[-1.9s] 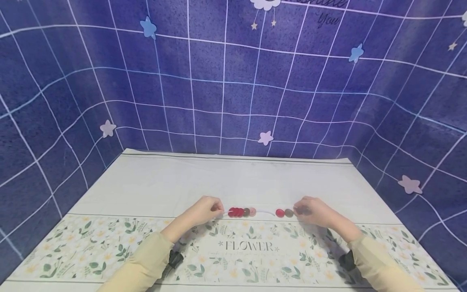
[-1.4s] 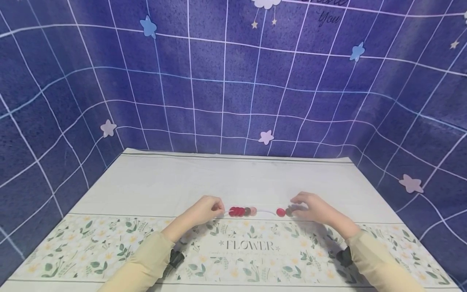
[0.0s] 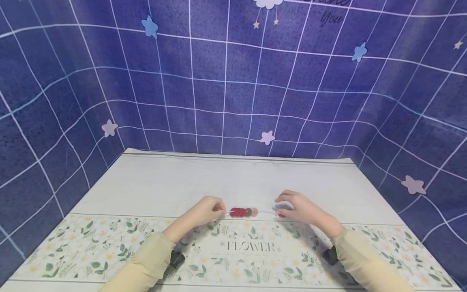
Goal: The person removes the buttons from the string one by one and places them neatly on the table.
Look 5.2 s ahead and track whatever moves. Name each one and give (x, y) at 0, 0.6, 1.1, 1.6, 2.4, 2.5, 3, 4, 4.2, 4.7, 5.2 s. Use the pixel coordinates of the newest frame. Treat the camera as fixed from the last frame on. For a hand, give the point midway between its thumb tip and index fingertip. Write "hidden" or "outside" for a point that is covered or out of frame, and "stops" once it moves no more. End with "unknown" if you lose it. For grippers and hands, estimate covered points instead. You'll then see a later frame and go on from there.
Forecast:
right hand: (271, 206) (265, 206) (260, 206) (254, 208) (248, 210) (247, 210) (245, 213) (244, 213) (245, 214) (246, 214) (249, 215)

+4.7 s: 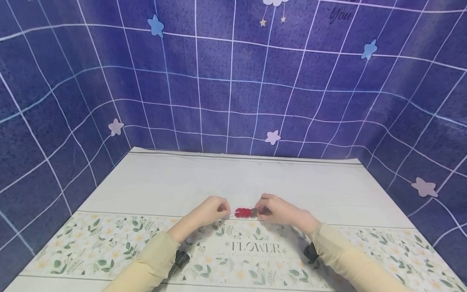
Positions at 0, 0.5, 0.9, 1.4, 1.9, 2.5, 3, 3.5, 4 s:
pink button: (259, 212) (260, 212) (261, 212) (264, 212) (266, 212) (269, 213) (272, 213) (274, 213) (278, 213)
right hand: (251, 215) (254, 215) (255, 215) (258, 215) (260, 215) (264, 215) (266, 215) (268, 215) (271, 215)

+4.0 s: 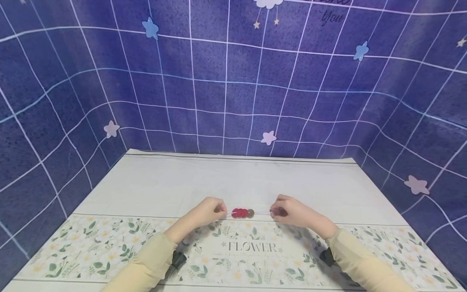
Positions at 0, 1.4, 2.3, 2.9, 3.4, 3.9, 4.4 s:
pink button: (274, 213) (278, 212) (281, 212) (283, 212) (286, 211) (289, 211) (291, 212)
right hand: (267, 215) (272, 214) (275, 213) (277, 213) (280, 213) (282, 213) (284, 212)

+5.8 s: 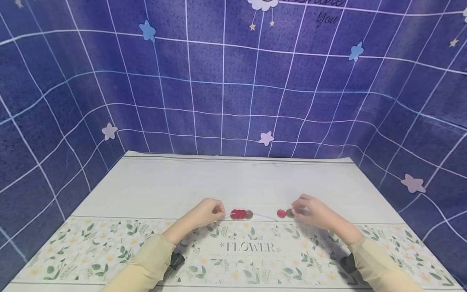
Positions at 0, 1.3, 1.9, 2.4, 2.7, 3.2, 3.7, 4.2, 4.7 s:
right hand: (288, 211) (296, 213) (301, 212) stops

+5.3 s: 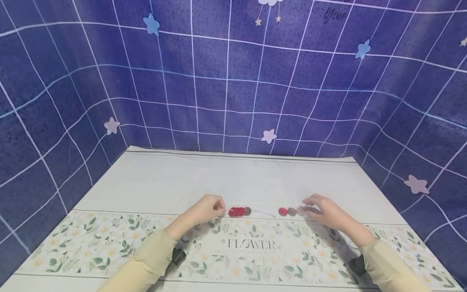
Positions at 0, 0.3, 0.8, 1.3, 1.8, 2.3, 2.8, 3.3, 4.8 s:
right hand: (300, 208) (298, 208) (293, 208) (287, 208) (282, 207) (277, 207) (270, 206) (265, 207) (249, 209)

